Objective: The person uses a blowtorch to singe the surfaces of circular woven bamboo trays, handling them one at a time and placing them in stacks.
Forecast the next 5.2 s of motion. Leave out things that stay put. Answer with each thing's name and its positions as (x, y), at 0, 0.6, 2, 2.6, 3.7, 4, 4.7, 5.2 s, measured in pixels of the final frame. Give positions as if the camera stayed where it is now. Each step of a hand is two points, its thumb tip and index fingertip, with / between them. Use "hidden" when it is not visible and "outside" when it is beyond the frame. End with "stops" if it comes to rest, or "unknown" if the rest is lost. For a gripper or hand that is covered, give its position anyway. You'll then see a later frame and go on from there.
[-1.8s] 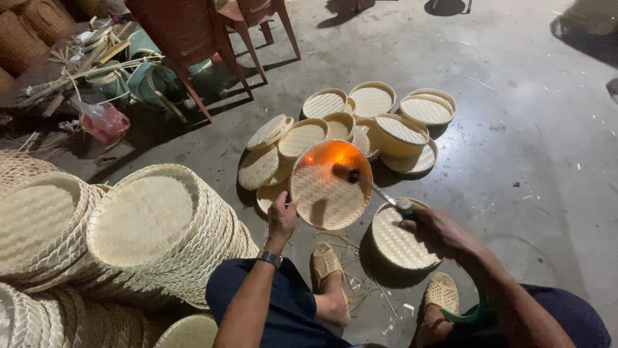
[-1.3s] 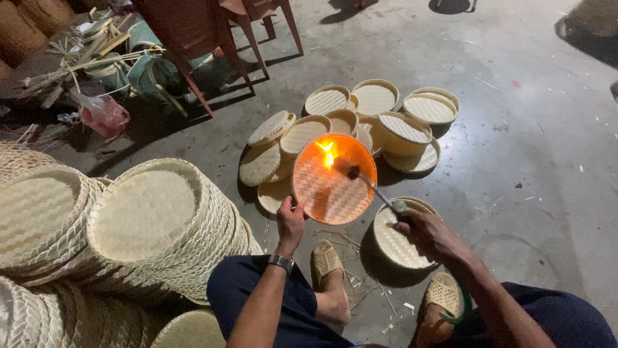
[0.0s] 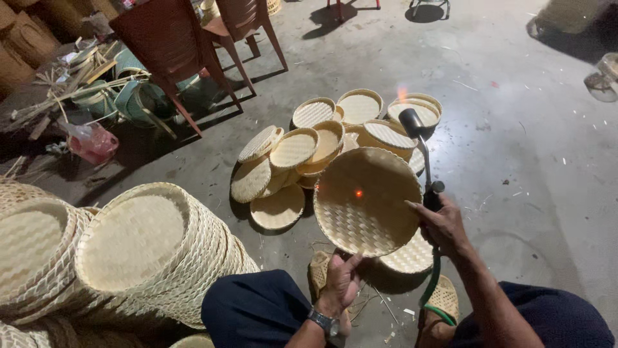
gas blowtorch with green hose: (428, 169) (411, 182) (376, 217) (381, 215) (390, 215) (390, 184) (381, 197) (399, 188)
round woven bamboo tray: (368, 202) (384, 253) (293, 172) (291, 173) (301, 180) (308, 184) (319, 182) (319, 187)
left hand: (358, 253)/(357, 249) (329, 220)/(337, 215) (257, 194)/(263, 192) (254, 194)/(262, 195) (260, 195)/(267, 196) (266, 194)/(270, 192) (278, 191)/(287, 196) (278, 193)/(284, 196)
right hand: (412, 204)/(417, 209) (421, 223)/(425, 218) (397, 243)/(399, 250) (403, 233)/(408, 243) (414, 232)/(408, 233) (409, 204)/(406, 211) (398, 221)/(396, 223) (416, 208)/(409, 210)

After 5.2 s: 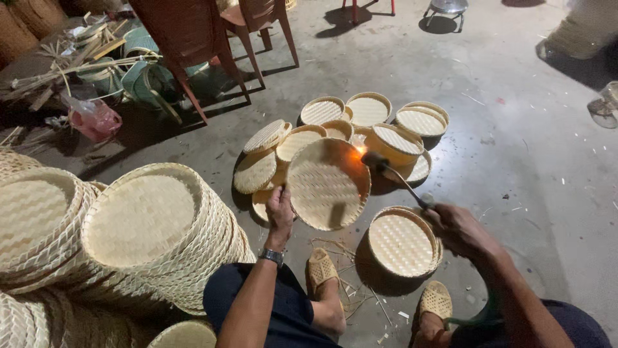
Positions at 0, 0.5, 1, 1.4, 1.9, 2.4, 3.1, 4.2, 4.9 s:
gas blowtorch with green hose: (410, 190) (425, 176) (458, 179) (435, 199) (397, 205) (410, 190) (376, 220) (404, 214) (395, 226)
round woven bamboo tray: (328, 184) (337, 221) (350, 250) (332, 201) (338, 188) (333, 188) (324, 170) (293, 159) (292, 157)
left hand: (288, 185)/(293, 190) (308, 203)/(312, 193) (339, 245)/(345, 240) (325, 196)/(325, 199) (297, 183)/(306, 178) (290, 185)/(300, 186) (289, 184)/(295, 173) (252, 188)/(257, 175) (250, 188)/(254, 174)
right hand: (426, 211)/(418, 213) (441, 202)/(432, 198) (467, 202)/(467, 219) (444, 218)/(438, 221) (419, 225)/(410, 229) (424, 217)/(416, 221) (403, 242)/(403, 250) (422, 240)/(422, 249) (421, 245)/(412, 248)

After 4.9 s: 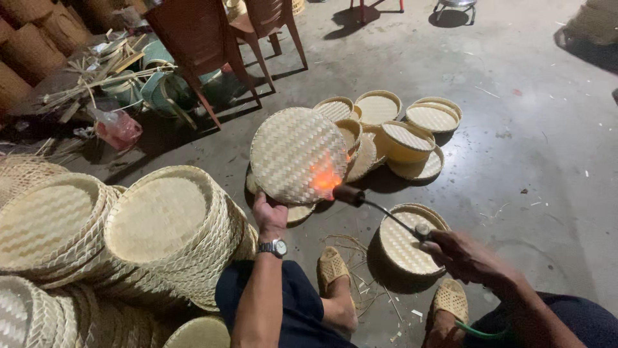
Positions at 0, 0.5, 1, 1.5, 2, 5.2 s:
gas blowtorch with green hose: (401, 221) (420, 200) (425, 190) (422, 192) (403, 195) hidden
round woven bamboo tray: (298, 156) (302, 155) (309, 166) (320, 171) (327, 172) outside
left hand: (258, 186)/(261, 173) (268, 189)/(266, 175) (262, 171)/(266, 159) (275, 166)/(285, 166) (292, 163)/(301, 164) (239, 287)/(222, 275)
right hand: (427, 239)/(419, 243) (442, 220)/(437, 227) (442, 209)/(438, 218) (438, 212)/(434, 220) (421, 214)/(421, 219) (452, 183)/(459, 194)

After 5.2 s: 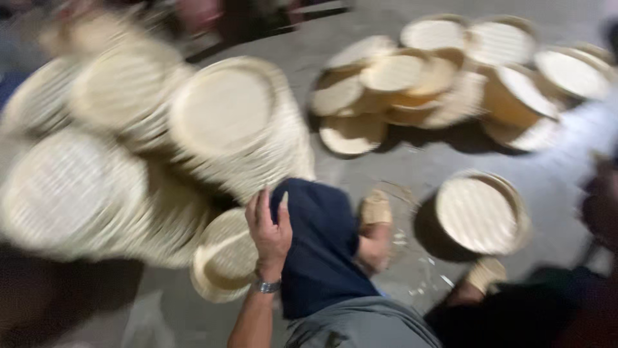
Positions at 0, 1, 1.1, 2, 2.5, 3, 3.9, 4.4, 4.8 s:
gas blowtorch with green hose: hidden outside outside outside (482, 164) (461, 165) (497, 165) (507, 162) (504, 148)
round woven bamboo tray: (478, 215) (491, 220) (494, 220) (426, 126) (362, 87) (354, 93) (383, 119) (396, 136) (407, 146)
left hand: (283, 205)/(270, 190) (464, 225)/(453, 229) (472, 226)/(458, 233) (404, 146)/(387, 143) (346, 131)/(342, 130) (340, 136)/(337, 131) (345, 139)/(349, 141) (349, 128)/(354, 131) (359, 124)/(365, 134)
right hand: (581, 168)/(581, 183) outside outside outside (499, 206)/(497, 206) (470, 205)/(476, 214) (507, 196)/(510, 208) (514, 194)/(514, 200) (508, 177)/(518, 193)

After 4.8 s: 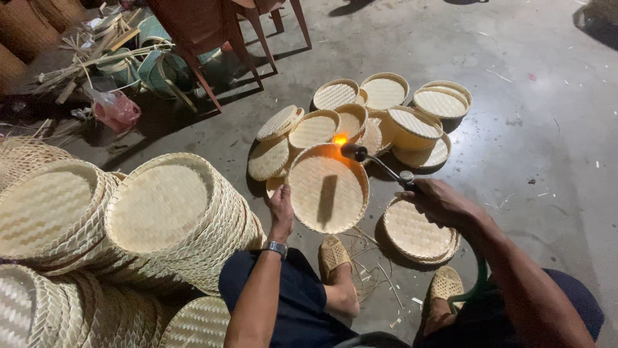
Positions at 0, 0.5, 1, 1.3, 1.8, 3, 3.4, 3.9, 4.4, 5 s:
gas blowtorch with green hose: (392, 173) (379, 177) (385, 214) (397, 165) (431, 151) (440, 158) (386, 211) (399, 210) (410, 188) (413, 175)
round woven bamboo tray: (327, 189) (332, 179) (319, 164) (329, 169) (337, 167) (379, 224) (332, 171) (311, 157) (318, 165) (337, 174)
left hand: (285, 180)/(295, 187) (291, 176)/(300, 181) (277, 175)/(283, 173) (284, 173)/(292, 177) (296, 190)/(299, 180) (326, 196)/(332, 194) (293, 182)/(297, 184) (276, 182)/(275, 177) (279, 186)/(280, 182) (297, 185)/(295, 169)
right hand: (402, 194)/(413, 204) (392, 202)/(399, 211) (409, 223)/(414, 238) (407, 192)/(408, 193) (421, 184)/(428, 192) (440, 187)/(442, 193) (408, 233)/(409, 243) (418, 234)/(423, 243) (426, 204)/(425, 214) (426, 193)/(422, 202)

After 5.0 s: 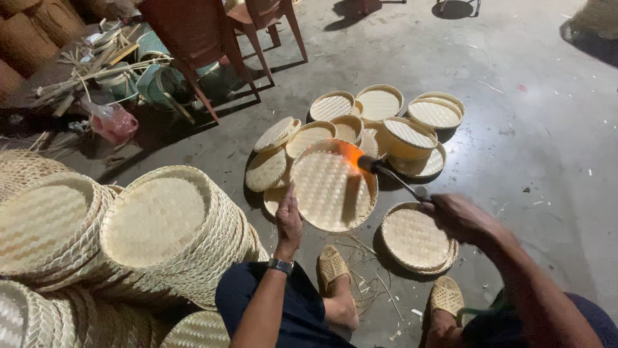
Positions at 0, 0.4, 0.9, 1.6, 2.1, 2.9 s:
gas blowtorch with green hose: (408, 187) (448, 182) (444, 194) (388, 204) (403, 185) (391, 214)
round woven bamboo tray: (333, 186) (332, 191) (313, 182) (336, 183) (337, 180) (299, 160)
left hand: (293, 197)/(291, 181) (325, 212)/(312, 189) (301, 186)/(299, 185) (296, 175)/(304, 175) (293, 188)/(296, 179) (264, 187)/(267, 174)
right hand: (421, 205)/(418, 213) (460, 204)/(452, 207) (455, 215)/(449, 224) (414, 221)/(404, 223) (417, 212)/(409, 214) (415, 235)/(407, 239)

